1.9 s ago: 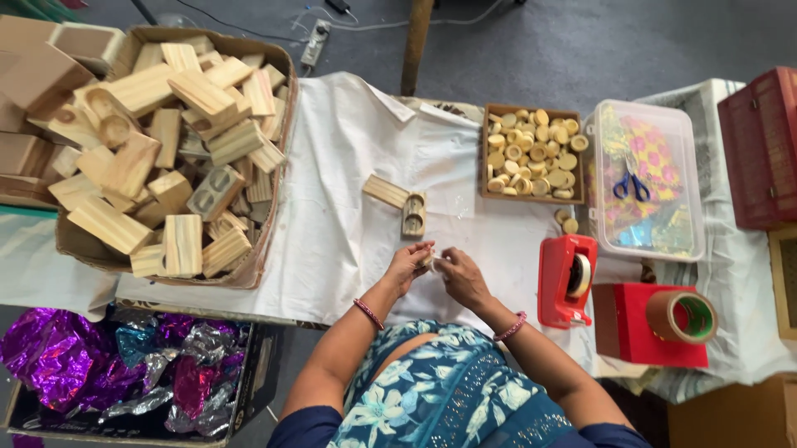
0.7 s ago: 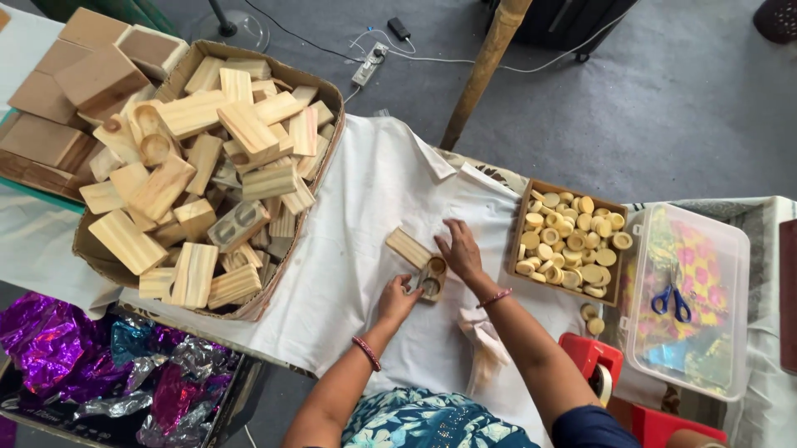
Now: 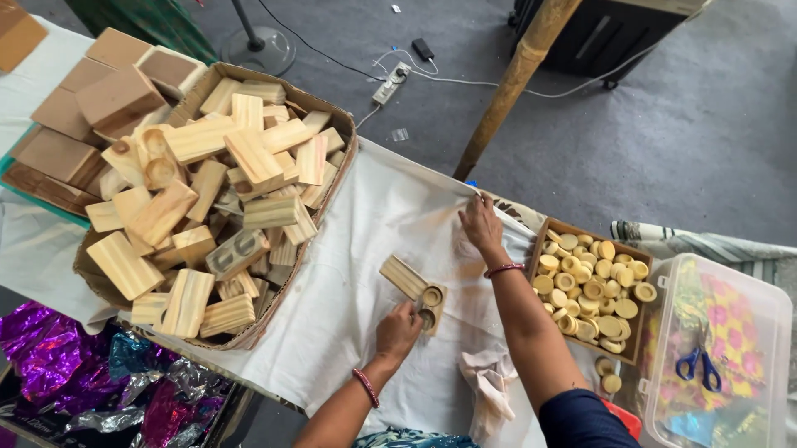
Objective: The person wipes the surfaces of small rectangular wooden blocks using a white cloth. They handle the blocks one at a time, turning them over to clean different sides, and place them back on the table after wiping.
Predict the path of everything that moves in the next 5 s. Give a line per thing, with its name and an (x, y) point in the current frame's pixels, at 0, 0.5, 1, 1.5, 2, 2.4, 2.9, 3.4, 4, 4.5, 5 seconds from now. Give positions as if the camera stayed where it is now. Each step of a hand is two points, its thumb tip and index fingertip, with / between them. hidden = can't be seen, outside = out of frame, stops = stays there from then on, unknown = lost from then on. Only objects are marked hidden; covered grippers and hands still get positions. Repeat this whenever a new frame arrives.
wooden block box with swivel lid: (420, 296) (421, 296) (425, 296) (425, 296) (425, 296) (425, 313) (415, 299) (414, 336) (444, 346) (441, 361) (417, 341)
white wiping cloth: (489, 386) (489, 386) (489, 386) (489, 386) (489, 386) (489, 386) (489, 386) (489, 386) (476, 388) (454, 362) (419, 406)
small round wooden cup: hidden hidden (405, 355) (422, 372) (423, 366) (423, 366) hidden hidden hidden hidden hidden
left hand: (418, 315)/(413, 316) (418, 318)/(409, 308) (410, 332)/(405, 310) (416, 357)/(419, 334) (417, 342)/(417, 327) (428, 328)/(417, 309) (439, 354)/(410, 319) (427, 362)/(391, 316) (437, 366)/(440, 327) (438, 337)/(455, 341) (415, 324)/(423, 327)
right hand: (459, 213)/(475, 194) (459, 241)/(464, 220) (418, 356)/(419, 341) (428, 337)/(438, 320) (430, 342)/(434, 323) (435, 352)/(441, 345) (410, 320)/(425, 286) (431, 349)/(424, 311) (486, 374)/(486, 357) (450, 337)/(460, 318) (421, 374)/(422, 354)

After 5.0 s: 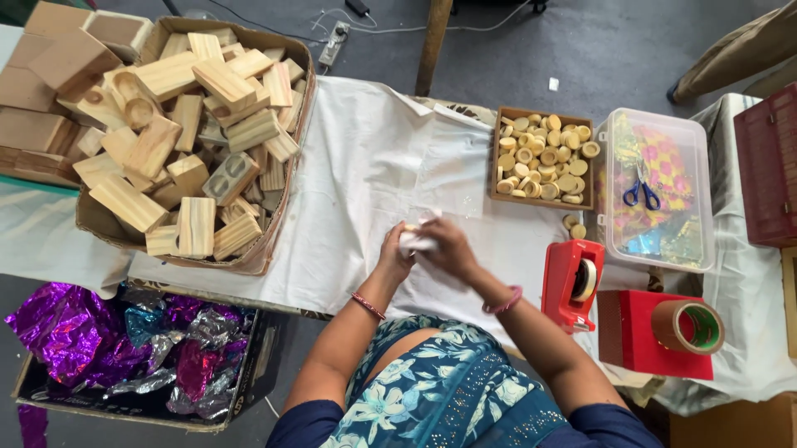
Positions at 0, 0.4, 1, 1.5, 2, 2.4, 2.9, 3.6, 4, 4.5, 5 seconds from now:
wooden block box with swivel lid: (408, 238) (429, 262) (411, 241) (398, 226) (396, 219) (423, 217) (444, 224) (447, 210) (424, 240) (428, 222) (419, 225)
white wiping cloth: (420, 240) (425, 228) (412, 238) (400, 242) (403, 248) (458, 229) (478, 193) (489, 209) (445, 221) (449, 222) (432, 230)
left hand: (404, 223)/(411, 227) (412, 224)/(432, 221) (391, 205)/(433, 206) (383, 209)/(409, 208) (389, 200)/(412, 205) (413, 208)/(409, 199) (443, 217)/(440, 197) (442, 232)/(425, 207) (410, 220)/(440, 216) (418, 216)/(433, 209) (416, 223)/(430, 215)
right hand: (417, 250)/(414, 231) (428, 227)/(421, 197) (421, 239)/(415, 212) (408, 261)/(403, 239) (410, 268)/(406, 247) (437, 230)/(441, 222) (456, 193)/(453, 191) (478, 203)/(476, 193) (415, 248)/(429, 212) (432, 232)/(448, 202) (439, 216)/(434, 197)

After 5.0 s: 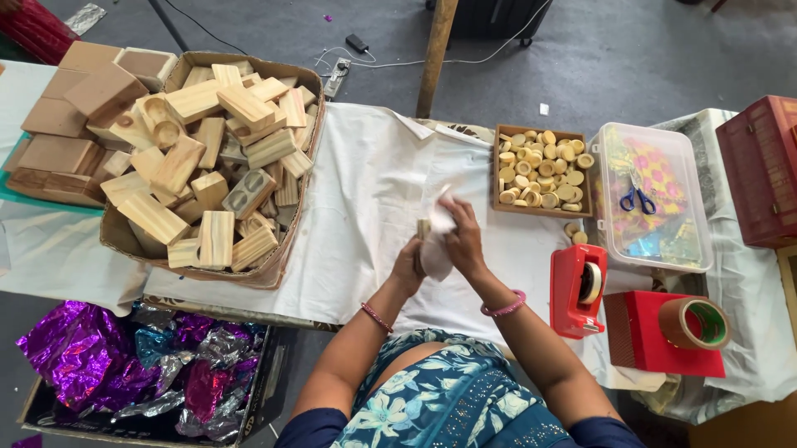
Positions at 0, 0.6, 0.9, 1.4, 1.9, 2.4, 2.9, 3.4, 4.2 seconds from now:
wooden block box with swivel lid: (423, 239) (418, 246) (420, 240) (425, 229) (384, 232) (387, 236) (422, 213) (437, 230) (438, 220)
white wiping cloth: (438, 236) (435, 234) (432, 247) (423, 247) (394, 254) (401, 219) (411, 221) (456, 234) (447, 206)
left hand: (421, 236)/(433, 229) (418, 249)/(422, 237) (422, 250)/(437, 245) (416, 238)/(427, 231) (384, 234)/(390, 227) (390, 227)/(400, 217) (402, 207)/(423, 199) (434, 213)/(440, 212) (428, 205)/(443, 206)
right hand: (443, 227)/(437, 209) (423, 263)/(415, 241) (430, 238)/(425, 224) (429, 258)/(421, 242) (396, 234)/(394, 218) (404, 214)/(396, 199) (403, 248)/(405, 225) (468, 195)/(447, 193) (441, 227)/(444, 206)

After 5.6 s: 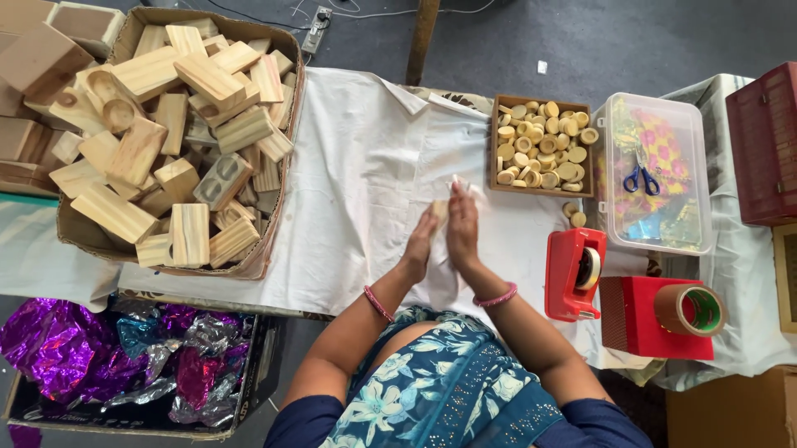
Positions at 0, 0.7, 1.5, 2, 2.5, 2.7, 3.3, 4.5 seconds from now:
wooden block box with swivel lid: (440, 215) (446, 240) (435, 235) (439, 236) (447, 234) (433, 239) stops
white wiping cloth: (451, 243) (469, 246) (464, 261) (440, 226) (441, 230) (462, 220) (470, 226) (464, 219)
left hand: (435, 217)/(434, 201) (446, 225)/(447, 205) (432, 235)/(426, 216) (435, 253)/(425, 232) (431, 244)/(422, 230) (437, 252)/(430, 225) stops
right hand: (456, 197)/(452, 185) (444, 183)/(443, 199) (449, 220)/(450, 222) (422, 266)/(424, 230) (414, 268)/(418, 232) (430, 246)/(441, 216) (436, 246)/(453, 216) (432, 249)/(446, 218)

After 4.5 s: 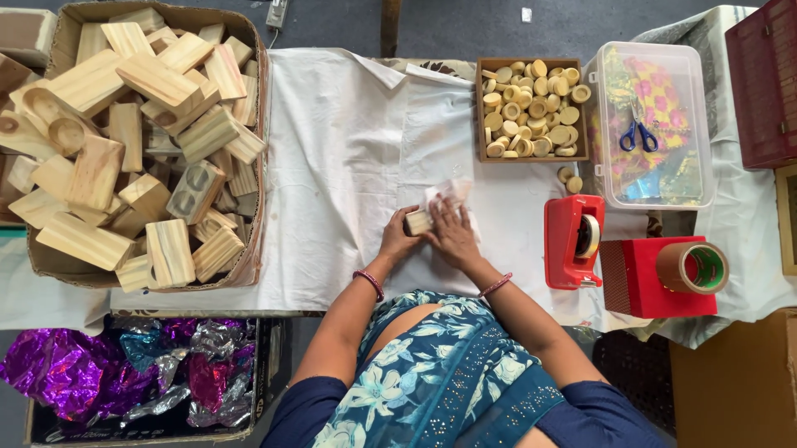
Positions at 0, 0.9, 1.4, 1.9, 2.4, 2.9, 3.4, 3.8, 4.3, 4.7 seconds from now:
wooden block box with swivel lid: (420, 221) (433, 212) (432, 210) (420, 219) (422, 220) (415, 223) (416, 216) (414, 223) (420, 220) (412, 222)
white wiping cloth: (451, 199) (430, 212) (434, 215) (457, 202) (451, 204) (440, 204) (429, 208) (443, 208) (451, 204) (440, 206)
right hand: (421, 234)/(431, 200) (397, 255)/(402, 215) (398, 254)/(406, 211) (421, 230)/(433, 195) (423, 235)/(433, 198) (413, 242)/(419, 207) (402, 253)/(405, 214) (410, 245)/(419, 206) (420, 238)/(430, 200) (411, 248)/(420, 216)

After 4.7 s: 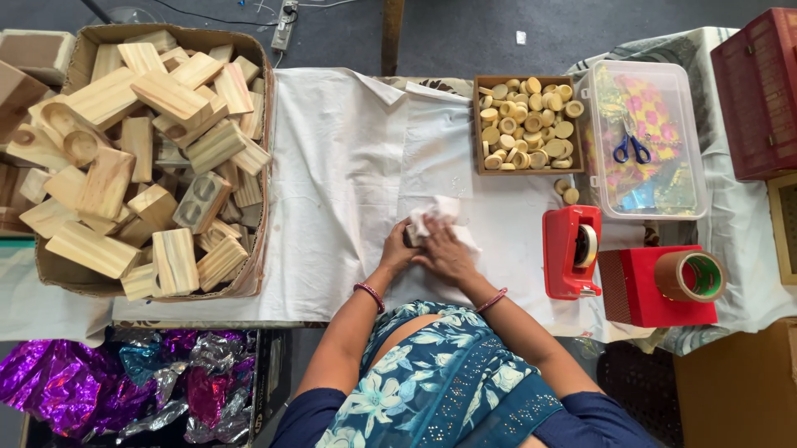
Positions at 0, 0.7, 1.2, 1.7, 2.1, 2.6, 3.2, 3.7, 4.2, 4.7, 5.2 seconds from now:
wooden block box with swivel lid: (413, 234) (417, 234) (416, 230) (433, 230) (427, 233) (418, 228) (419, 219) (424, 222) (411, 208) (429, 215) (437, 224)
white wiping cloth: (441, 218) (446, 215) (450, 219) (450, 214) (455, 223) (455, 215) (438, 192) (438, 190) (428, 242) (454, 181) (439, 184)
left hand: (427, 248)/(411, 217) (426, 246)/(413, 214) (423, 241)/(399, 199) (429, 242)/(424, 198) (430, 245)/(419, 207) (407, 221)/(410, 220) (417, 213)/(422, 199) (420, 209)/(425, 197) (408, 198)/(390, 183) (424, 206)/(420, 190) (431, 215)/(429, 190)
right hand: (413, 259)/(422, 227) (418, 248)/(428, 221) (429, 225)/(427, 215) (445, 220)/(444, 211) (435, 230)/(436, 211) (425, 219)/(437, 198) (428, 205)/(430, 183) (427, 198)/(435, 178) (424, 213)/(423, 205) (441, 194)/(445, 175) (446, 182)/(439, 174)

